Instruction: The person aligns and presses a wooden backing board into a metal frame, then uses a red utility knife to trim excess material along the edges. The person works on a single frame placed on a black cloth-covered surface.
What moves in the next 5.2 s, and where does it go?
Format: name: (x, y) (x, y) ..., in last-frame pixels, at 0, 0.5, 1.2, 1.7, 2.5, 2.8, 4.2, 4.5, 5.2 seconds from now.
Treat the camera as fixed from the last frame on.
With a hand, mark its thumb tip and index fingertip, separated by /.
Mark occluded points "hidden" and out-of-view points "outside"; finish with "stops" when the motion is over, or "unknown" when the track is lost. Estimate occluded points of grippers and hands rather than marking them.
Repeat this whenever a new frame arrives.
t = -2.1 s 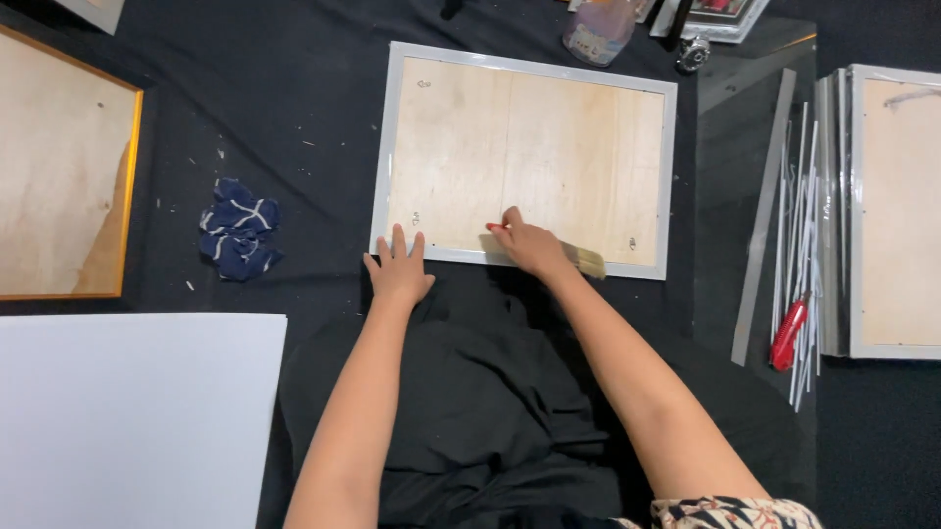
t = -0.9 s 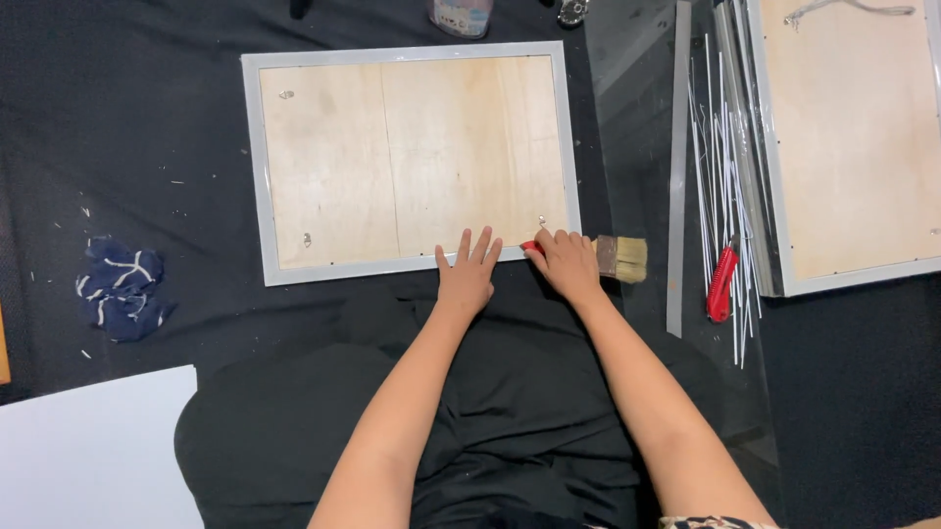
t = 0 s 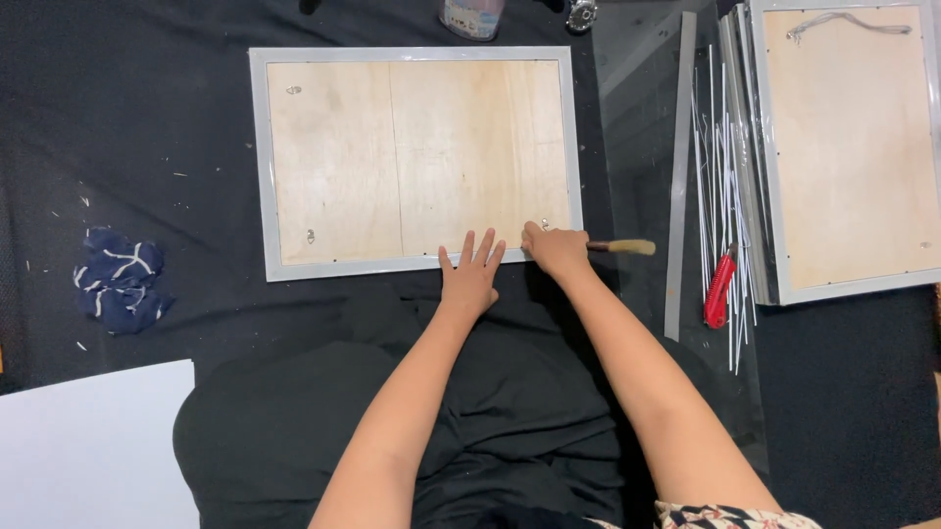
red-handled paintbrush: (594, 245) (570, 258) (573, 256) (592, 249) (570, 172) (568, 156) (615, 78) (612, 69) (610, 87)
left hand: (487, 290)/(503, 245) (467, 234)/(475, 190) (468, 243)/(478, 191) (466, 243)/(477, 190) (449, 228)/(454, 156) (451, 226)/(454, 154) (439, 228)/(453, 160) (443, 220)/(455, 160) (443, 217)/(455, 159)
right hand: (524, 242)/(533, 242) (576, 206)/(561, 221) (576, 201)/(566, 218) (566, 207)/(571, 216) (573, 118)/(567, 131) (571, 101)/(559, 126) (554, 53)/(562, 65) (550, 55)/(557, 67) (544, 73)/(558, 75)

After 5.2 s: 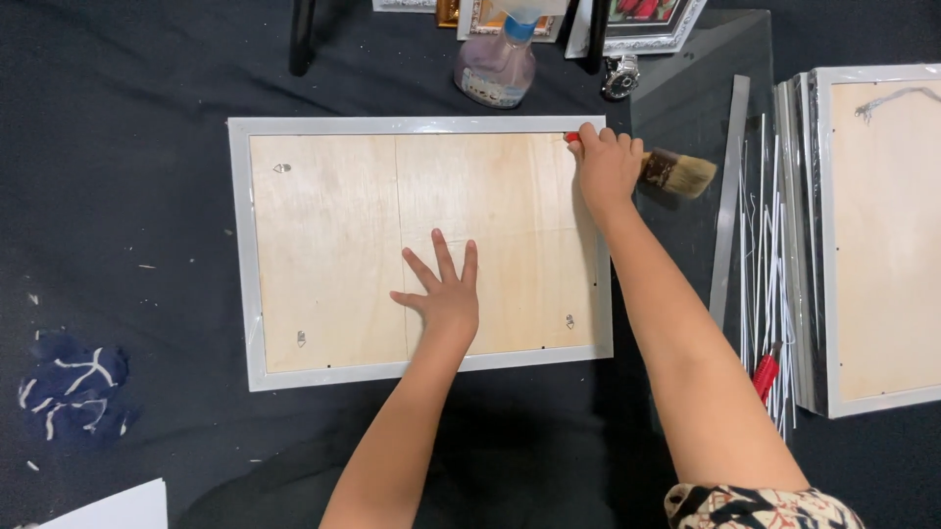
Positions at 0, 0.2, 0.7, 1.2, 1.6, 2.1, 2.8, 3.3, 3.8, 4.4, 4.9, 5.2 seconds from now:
red-handled paintbrush: (647, 163) (596, 169) (530, 141) (526, 136) (518, 162) (407, 138) (397, 141) (400, 143) (399, 167) (353, 180) (292, 160) (303, 165)
left hand: (452, 320)/(467, 249) (445, 319)/(462, 251) (377, 332)/(400, 247) (376, 331)/(399, 247) (387, 336)/(394, 254) (311, 333)/(268, 278) (308, 317)/(272, 262) (310, 315)/(272, 260) (294, 313)/(274, 262) stops
right hand: (572, 141)/(587, 143) (523, 142)/(539, 147) (453, 127)/(466, 128) (449, 137)/(460, 133) (453, 151)/(462, 142) (322, 124)/(342, 124) (322, 141)/(333, 133) (320, 138)/(336, 129) (342, 160)/(337, 142) (295, 191)/(300, 186) (273, 191)/(278, 194) (273, 194)/(285, 198)

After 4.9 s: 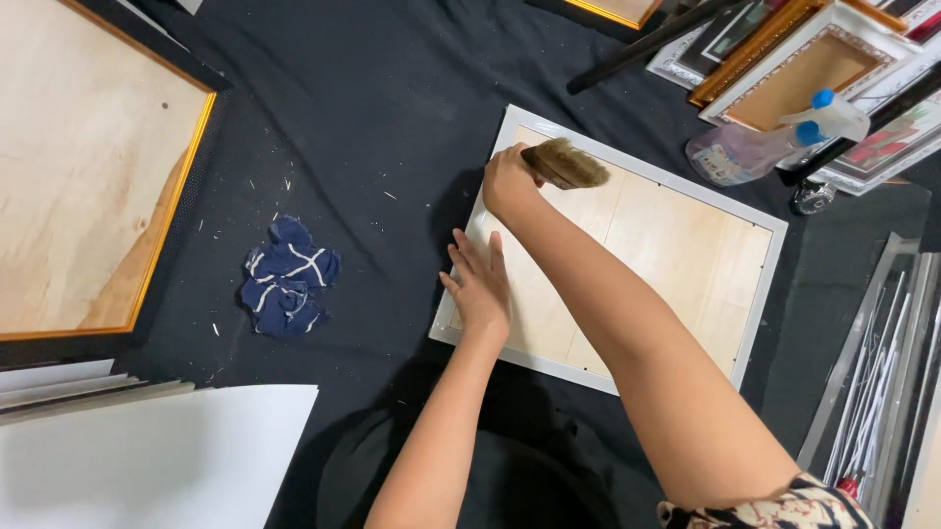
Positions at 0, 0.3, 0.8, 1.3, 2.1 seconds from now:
red-handled paintbrush: (541, 162) (545, 169) (552, 165) (579, 212) (572, 231)

